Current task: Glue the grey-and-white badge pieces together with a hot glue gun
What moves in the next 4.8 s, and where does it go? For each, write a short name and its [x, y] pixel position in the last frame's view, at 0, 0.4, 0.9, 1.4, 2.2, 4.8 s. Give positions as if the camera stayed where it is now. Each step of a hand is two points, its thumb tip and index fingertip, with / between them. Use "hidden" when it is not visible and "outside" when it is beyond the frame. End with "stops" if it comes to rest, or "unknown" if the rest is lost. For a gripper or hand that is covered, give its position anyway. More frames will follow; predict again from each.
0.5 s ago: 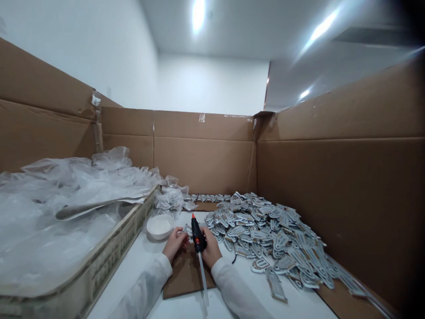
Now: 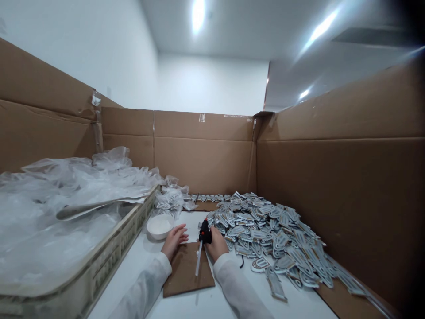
black and red hot glue gun: [205, 232] [206, 234] [204, 229] [205, 227] [210, 225] [188, 240]
small clear plastic bag: [173, 203] [173, 203] [176, 198] [186, 207] [184, 252] hidden
left hand: [185, 228]/[185, 225] [187, 222]/[188, 216] [182, 211]/[183, 208] [180, 197]/[181, 193] [172, 218]/[179, 223] [162, 221]/[162, 223]
right hand: [208, 239]/[206, 233] [211, 244]/[209, 231] [210, 241]/[206, 228] [209, 236]/[206, 228] [210, 231]/[210, 228] [188, 256]/[191, 241]

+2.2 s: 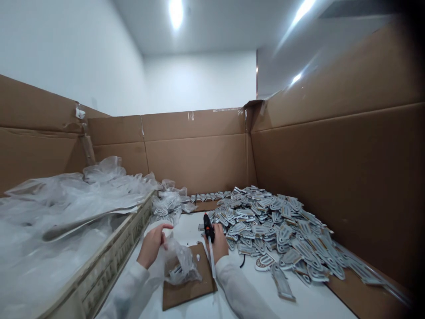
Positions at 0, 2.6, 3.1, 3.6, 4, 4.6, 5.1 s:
black and red hot glue gun: [209, 228] [187, 246] [189, 244] [197, 233] [208, 225] stops
grey-and-white badge piece: hidden hidden hidden [191, 243] [195, 234] stops
left hand: [166, 225]/[175, 229] [159, 229]/[160, 230] unknown
right hand: [209, 234]/[208, 231] [188, 263]/[191, 246] [191, 257]/[190, 245] [198, 246]/[198, 239] [200, 235]/[202, 226] [203, 232]/[203, 234] [201, 237]/[199, 232]

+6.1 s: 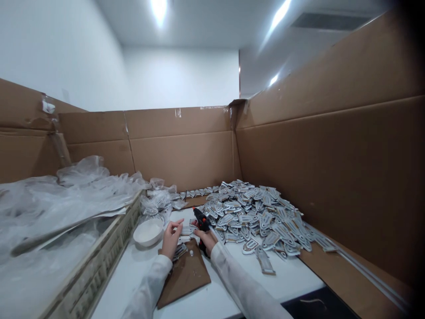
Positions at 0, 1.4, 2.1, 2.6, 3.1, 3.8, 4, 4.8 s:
grey-and-white badge piece: [188, 229] [193, 226] [193, 229] [192, 230] [192, 228] [180, 223] stops
left hand: [182, 224]/[179, 229] [191, 230]/[192, 234] [193, 230]/[192, 236] [191, 228]/[192, 235] [194, 232]/[192, 232] [184, 225]/[179, 230] stops

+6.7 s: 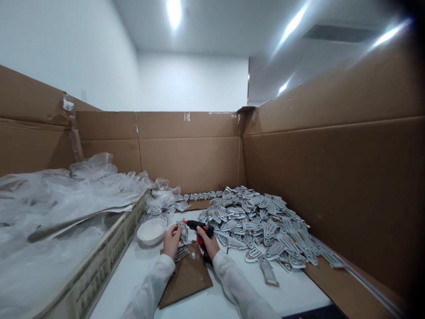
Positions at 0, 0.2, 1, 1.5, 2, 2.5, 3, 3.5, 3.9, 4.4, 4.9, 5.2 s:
black and red hot glue gun: [201, 228] [199, 229] [200, 229] [200, 229] [216, 220] [202, 226] [208, 222] [214, 222] [213, 223] [183, 250] [188, 238] [202, 225]
grey-and-white badge piece: [183, 232] [184, 234] [185, 234] [185, 234] [186, 232] [188, 228] [193, 224] [203, 228] hidden hidden hidden hidden
grey-and-white badge piece: [181, 253] [181, 253] [181, 253] [181, 253] [181, 253] [181, 253] [181, 253] [181, 253] [181, 253] [172, 258] [178, 243] [190, 228]
left hand: [184, 225]/[183, 228] [184, 225]/[184, 229] [185, 226]/[184, 229] [185, 226]/[184, 230] [185, 226]/[182, 230] [185, 227]/[183, 231] [182, 224]/[181, 222] [159, 230]/[158, 227] [161, 229]/[160, 232] [157, 229]/[155, 230] [152, 228]/[151, 235] [162, 219]/[163, 226]
right hand: [198, 226]/[197, 241] [196, 226]/[198, 244] [196, 227]/[198, 243] [196, 228]/[198, 243] [206, 223]/[208, 222] [194, 233]/[197, 235] [200, 225]/[203, 228] [207, 225]/[210, 224] [210, 230]/[211, 224] [187, 262]/[183, 254] [189, 246]/[189, 244] [195, 231]/[198, 230]

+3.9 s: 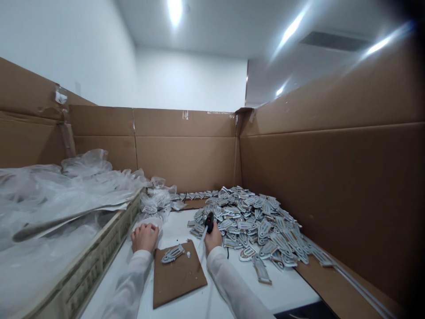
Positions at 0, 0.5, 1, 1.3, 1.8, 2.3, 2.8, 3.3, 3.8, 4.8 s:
black and red hot glue gun: [209, 222] [178, 249] [184, 237] [198, 224] [193, 227] [194, 227] [193, 227] [193, 229] [193, 230] [204, 224]
grey-and-white badge piece: [173, 254] [167, 257] [174, 242] [187, 227] [183, 233] [181, 233] [179, 233] [175, 227] stops
left hand: [156, 228]/[155, 231] [152, 227]/[150, 229] [147, 227]/[146, 234] [158, 218]/[159, 225] [178, 228]/[177, 236] [182, 232]/[180, 228] [183, 230]/[182, 234] [179, 225]/[178, 224] stops
right hand: [206, 229]/[207, 224] [182, 261]/[178, 253] [184, 245]/[184, 243] [191, 230]/[194, 229] [185, 239]/[188, 231] stops

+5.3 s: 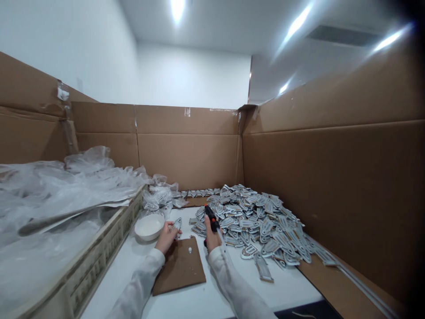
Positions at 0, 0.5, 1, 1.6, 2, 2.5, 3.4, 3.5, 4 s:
black and red hot glue gun: [212, 219] [197, 226] [195, 229] [195, 229] [194, 229] [211, 219] [192, 231] stops
left hand: [181, 226]/[175, 225] [179, 224]/[178, 218] [183, 225]/[180, 217] [183, 224]/[181, 218] [184, 225]/[181, 218] [181, 226]/[179, 217] [184, 227]/[183, 217] stops
right hand: [208, 216]/[207, 218] [195, 224]/[195, 236] [192, 227]/[194, 241] [191, 228]/[194, 242] [191, 228]/[193, 242] [203, 221]/[206, 218] [189, 237]/[191, 232] stops

